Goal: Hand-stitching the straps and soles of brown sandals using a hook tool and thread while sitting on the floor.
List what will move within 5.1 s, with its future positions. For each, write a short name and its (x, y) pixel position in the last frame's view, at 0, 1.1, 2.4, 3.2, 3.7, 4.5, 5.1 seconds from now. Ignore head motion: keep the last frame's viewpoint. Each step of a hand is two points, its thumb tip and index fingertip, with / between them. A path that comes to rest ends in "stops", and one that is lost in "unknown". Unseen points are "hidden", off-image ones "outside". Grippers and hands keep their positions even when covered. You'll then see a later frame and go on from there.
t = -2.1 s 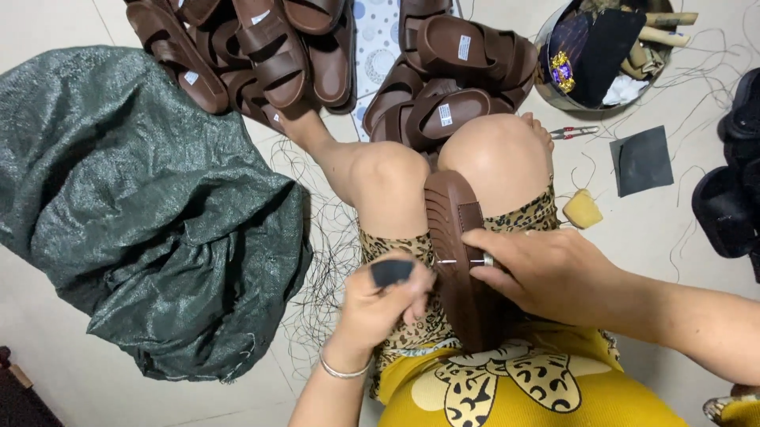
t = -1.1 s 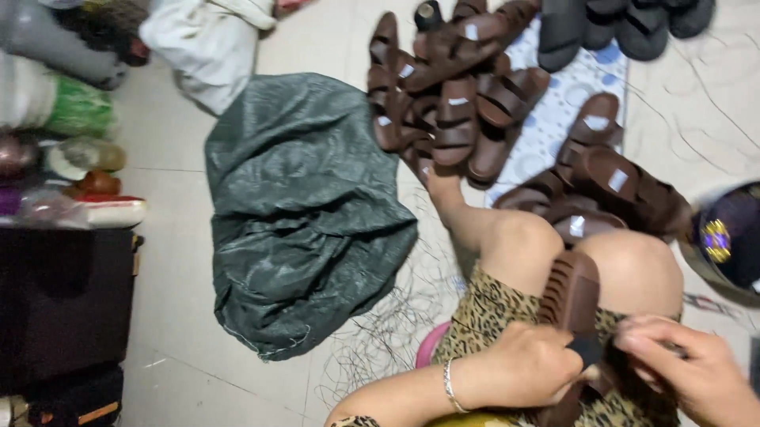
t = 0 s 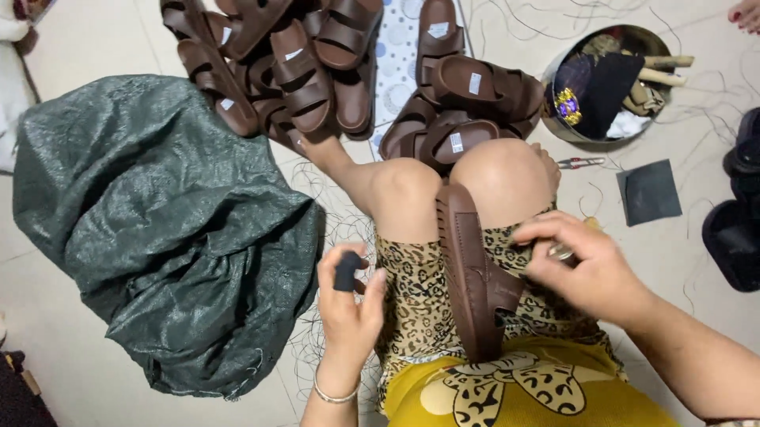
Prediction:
brown sandal: (477, 275) (477, 275) (473, 261) (466, 263) (468, 270) (469, 268) (470, 264)
metal hook awl: (560, 251) (726, 126) (512, 252) (509, 258) (507, 262) (516, 256) (483, 255)
thin brown thread: (378, 266) (492, 262) hidden hidden (459, 260) (450, 255) (442, 251)
left hand: (384, 277)/(368, 255) (434, 280)/(432, 299) (450, 271)/(429, 196) (455, 276)/(427, 210) (444, 271)/(442, 253) (466, 292)/(435, 209) (417, 274)/(428, 276)
right hand: (525, 260)/(515, 239) (678, 123)/(683, 117) (518, 276)/(477, 255) (481, 258)/(469, 252) (548, 260)/(511, 246) (531, 280)/(478, 256) (484, 263)/(476, 243)

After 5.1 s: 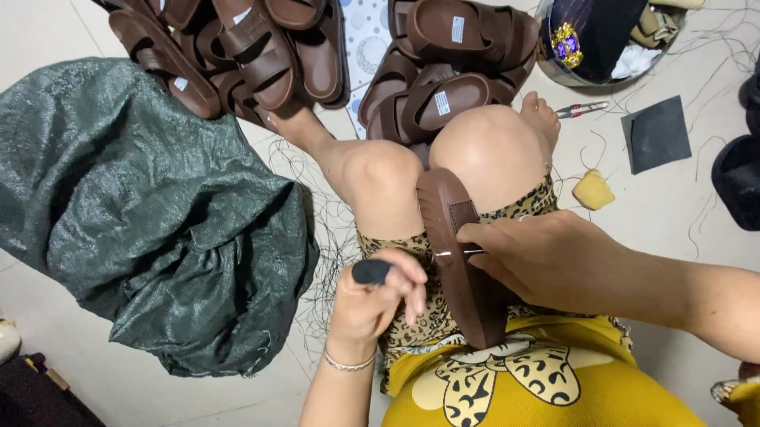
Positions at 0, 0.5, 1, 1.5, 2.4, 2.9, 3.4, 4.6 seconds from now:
metal hook awl: (477, 251) (629, 206) (517, 240) hidden hidden (508, 249) hidden (602, 239)
thin brown thread: (430, 259) (415, 244) hidden hidden (364, 249) hidden hidden (415, 253)
left hand: (404, 289)/(417, 288) (400, 255)/(394, 238) (345, 251)/(321, 232) (462, 290)/(415, 204) (359, 249)/(348, 230) (469, 292)/(429, 208) (461, 283)/(421, 202) (385, 268)/(390, 260)
right hand: (479, 260)/(468, 239) (603, 240)/(562, 201) (519, 259)/(480, 243) (484, 255)/(481, 256) (603, 235)/(573, 209) (524, 260)/(492, 248) (503, 253)/(502, 263) (597, 255)/(554, 230)

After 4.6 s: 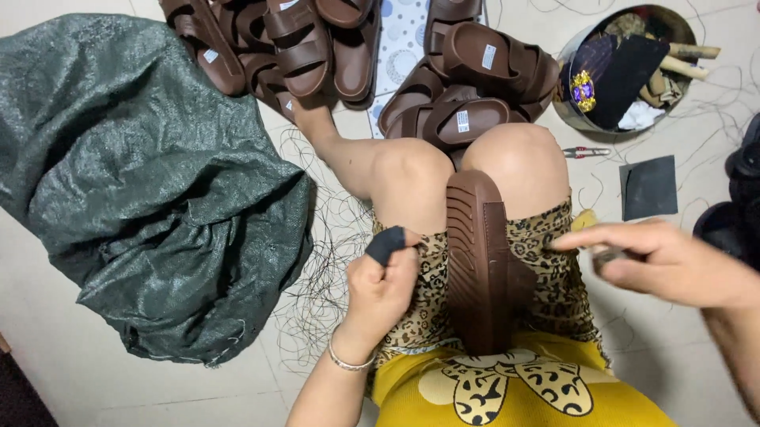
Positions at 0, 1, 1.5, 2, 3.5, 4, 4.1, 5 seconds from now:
metal hook awl: (608, 257) (556, 236) (532, 243) hidden hidden hidden hidden (579, 221)
thin brown thread: (430, 243) (458, 250) (474, 253) (474, 246) hidden hidden hidden (390, 160)
left hand: (402, 250)/(408, 244) (489, 283)/(463, 190) (458, 280)/(438, 270) (457, 249)/(453, 253) unknown
right hand: (601, 272)/(563, 243) (567, 266)/(514, 242) (528, 258)/(526, 227) (644, 258)/(604, 222) (483, 271)/(462, 260) (601, 189)/(595, 159) (515, 264)/(503, 228) (563, 240)/(529, 207)

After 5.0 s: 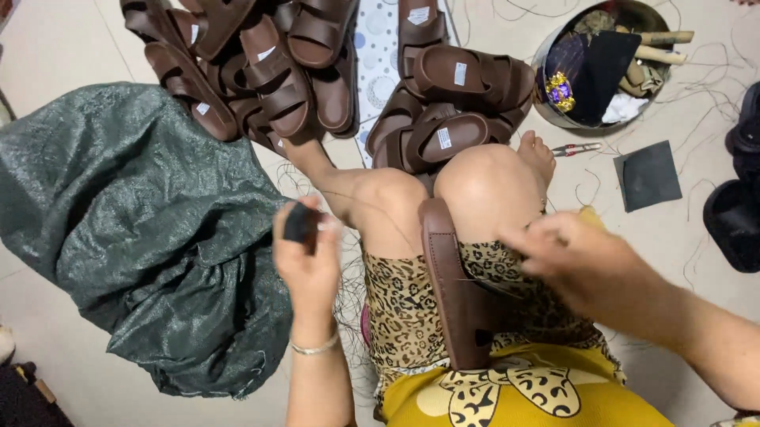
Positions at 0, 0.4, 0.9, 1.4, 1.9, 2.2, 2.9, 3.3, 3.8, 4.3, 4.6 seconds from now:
metal hook awl: (553, 241) (496, 263) (499, 264) (485, 262) (469, 259) (470, 262) (527, 270) (532, 275) (517, 266) (502, 257) (519, 228)
thin brown thread: (362, 204) (385, 217) (382, 218) (379, 220) (411, 236) (429, 245) (485, 272) (489, 296) (450, 258) (406, 215) (400, 208)
left hand: (335, 222)/(322, 203) (441, 302)/(415, 218) (444, 292)/(418, 210) (447, 285)/(415, 212) (395, 274)/(379, 263) (395, 308)/(401, 306) (464, 305)/(453, 330) (487, 324)/(465, 336) (416, 274)/(422, 246) (383, 172)/(385, 165) (327, 134)/(349, 138)
right hand: (539, 263)/(506, 230) (501, 286)/(461, 266) (519, 284)/(459, 262) (456, 265)/(466, 262) (464, 271)/(454, 239) (467, 277)/(456, 246) (496, 284)/(494, 289) (498, 287)/(494, 291) (551, 137)/(553, 162) (491, 288)/(496, 291) (482, 244)/(481, 258)

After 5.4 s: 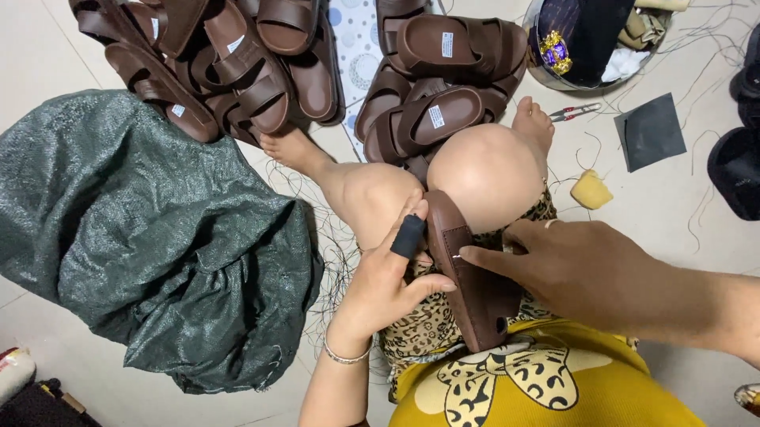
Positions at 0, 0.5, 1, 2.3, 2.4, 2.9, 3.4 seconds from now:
metal hook awl: (508, 247) (468, 252) (559, 222) hidden hidden hidden (565, 193)
thin brown thread: (411, 240) (419, 257) (422, 258) (473, 222) (477, 219) (414, 222) (385, 243)
left hand: (454, 286)/(423, 202) (432, 278)/(408, 247) (408, 263)/(402, 248) (412, 310)/(428, 304) (419, 282)/(423, 264) (361, 176)/(358, 149) (276, 196)/(267, 206)
right hand: (535, 271)/(470, 250) (469, 257)/(455, 238) (583, 244)/(536, 213) (488, 228)/(480, 232) (563, 134)/(556, 121) (500, 282)/(498, 291) (541, 204)/(522, 156)

